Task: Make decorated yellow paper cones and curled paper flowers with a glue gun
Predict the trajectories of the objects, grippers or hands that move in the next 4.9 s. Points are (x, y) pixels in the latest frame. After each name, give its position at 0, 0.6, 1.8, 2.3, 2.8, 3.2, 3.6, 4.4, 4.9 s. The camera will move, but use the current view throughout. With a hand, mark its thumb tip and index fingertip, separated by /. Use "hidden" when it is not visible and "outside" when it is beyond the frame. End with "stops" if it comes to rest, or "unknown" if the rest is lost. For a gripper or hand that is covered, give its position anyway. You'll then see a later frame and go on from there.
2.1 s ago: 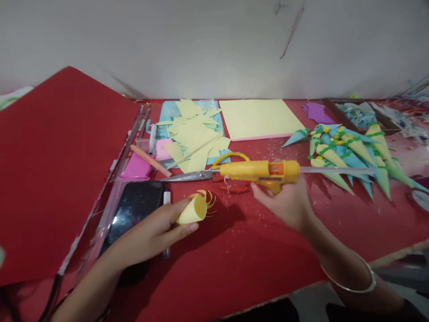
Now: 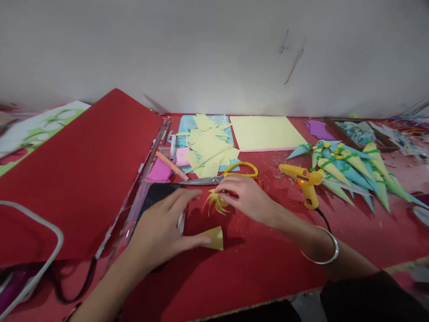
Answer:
yellow paper cone: (210, 239) (220, 246) stops
curled yellow paper flower: (218, 200) (215, 217) (213, 219) (214, 223) (215, 226) (220, 227) (221, 225) (225, 217) (225, 220)
left hand: (209, 238)/(201, 200) (226, 225)/(228, 205) (224, 224)/(224, 209) (228, 228)/(225, 206) (225, 229)/(226, 200) (224, 230)/(227, 195) (220, 230)/(226, 192) (221, 226)/(226, 198) (218, 227)/(224, 196)
right hand: (218, 194)/(213, 198) (224, 220)/(215, 223) (215, 234)/(210, 219) (211, 241)/(206, 219) (208, 244)/(208, 224) (211, 236)/(211, 230) (213, 234)/(210, 227) (216, 225)/(214, 217) (215, 228)/(214, 221)

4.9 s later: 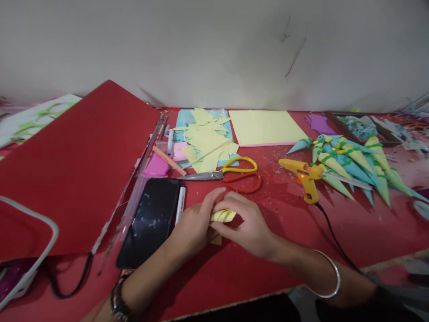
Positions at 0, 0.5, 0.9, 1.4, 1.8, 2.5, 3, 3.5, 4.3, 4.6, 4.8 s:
yellow paper cone: (217, 240) (210, 233) (213, 224) (213, 212) (215, 210) (216, 213) (215, 214) stops
curled yellow paper flower: (223, 216) (239, 192) (240, 193) (240, 193) (239, 195) (238, 201) (237, 205) (236, 207) stops
left hand: (216, 222)/(222, 192) (214, 249)/(224, 213) (208, 229)/(214, 219) (202, 218)/(211, 214) (218, 218)/(214, 214) (221, 220)/(216, 218) (220, 222)/(214, 219) (219, 221)/(213, 219) (219, 225)/(211, 218) (219, 224)/(210, 221) (219, 224)/(210, 222)
right hand: (213, 223)/(212, 216) (231, 199)/(230, 188) (235, 193)/(233, 188) (241, 190)/(238, 188) (242, 191)/(238, 188) (234, 202)/(237, 196) (231, 210)/(230, 205) (229, 213)/(227, 207) (228, 210)/(226, 204) (228, 212)/(223, 210) (227, 215)/(222, 212)

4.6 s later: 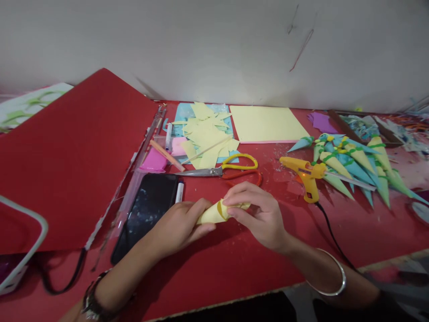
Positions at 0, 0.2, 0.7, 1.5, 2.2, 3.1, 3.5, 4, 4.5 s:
yellow paper cone: (212, 214) (212, 213) (211, 215) (211, 216) (213, 218) (214, 206) (218, 206) (220, 221) (220, 223)
curled yellow paper flower: (234, 207) (233, 207) (234, 208) (231, 211) (226, 216) (222, 194) (220, 197) (221, 215) (221, 218)
left hand: (217, 222)/(208, 219) (217, 222)/(208, 219) (217, 222)/(207, 219) (219, 225)/(209, 218) (221, 225)/(215, 217) (212, 208)/(215, 221) (216, 212)/(227, 207) (218, 217)/(225, 211) (216, 218)/(224, 212)
right hand: (227, 211)/(222, 208) (226, 213)/(221, 210) (225, 215)/(223, 209) (226, 219)/(217, 206) (222, 230)/(207, 201) (227, 214)/(222, 177) (214, 220)/(210, 203) (217, 225)/(207, 204) (214, 239)/(217, 188)

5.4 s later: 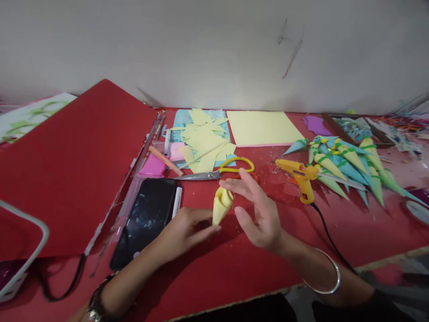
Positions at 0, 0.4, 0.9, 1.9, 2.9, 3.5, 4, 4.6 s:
yellow paper cone: (220, 210) (219, 210) (213, 198) (205, 212) stops
curled yellow paper flower: (225, 196) (223, 196) (216, 182) (207, 184) stops
bright pink clay packet: (153, 166) (153, 166) (153, 166) (153, 166) (153, 164) (147, 153) (162, 149) (217, 205)
long peach-orange stick: (166, 161) (166, 161) (166, 161) (166, 161) (166, 161) (165, 161) (174, 167) (169, 166)
left hand: (220, 228)/(216, 235) (222, 225)/(218, 238) (216, 215)/(213, 231) (173, 185)/(170, 191) (156, 162)/(151, 158) (157, 160)/(139, 156) (172, 154)/(164, 135) (222, 214)/(228, 188)
right hand: (234, 210)/(242, 170) (239, 204)/(238, 169) (237, 205)/(233, 173) (234, 198)/(225, 193) (229, 204)/(219, 211) (228, 204)/(219, 211) (226, 204)/(218, 209) (220, 205)/(221, 183)

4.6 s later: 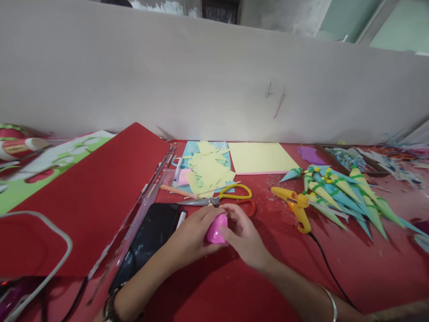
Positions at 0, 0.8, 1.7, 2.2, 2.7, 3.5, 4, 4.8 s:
bright pink clay packet: (217, 230) (225, 219) (222, 220) (223, 223) (224, 226) (223, 233) (223, 230) (230, 226)
left hand: (222, 241)/(228, 213) (214, 214)/(211, 223) (215, 220)/(211, 229) (224, 229)/(216, 237) (228, 231)/(220, 243) (227, 235)/(213, 244) (225, 233)/(216, 243) (223, 234)/(215, 247)
right hand: (220, 230)/(221, 209) (237, 213)/(233, 206) (235, 218)/(237, 208) (218, 241)/(228, 239) (223, 242)/(232, 241) (221, 247)/(229, 247) (225, 239)/(229, 246) (225, 237)/(232, 252)

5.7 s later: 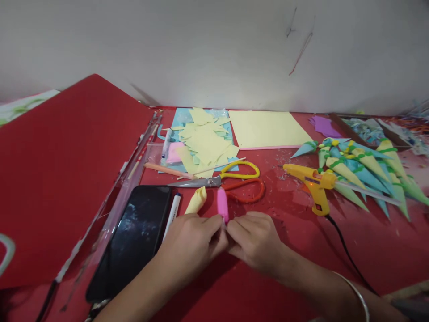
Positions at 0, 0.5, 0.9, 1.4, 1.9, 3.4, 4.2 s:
bright pink clay packet: (223, 210) (228, 235) (221, 216) (224, 221) (229, 261) (222, 224) (223, 235)
left hand: (219, 228)/(211, 243) (233, 228)/(210, 253) (226, 228)/(207, 251) (231, 237)/(214, 261) (239, 251)/(204, 288) (238, 232)/(228, 206) (224, 234)/(235, 207)
right hand: (220, 235)/(232, 244) (232, 237)/(249, 257) (222, 245)/(238, 256) (223, 248)/(230, 263) (226, 268)/(247, 292) (232, 220)/(232, 224) (222, 241)/(219, 246)

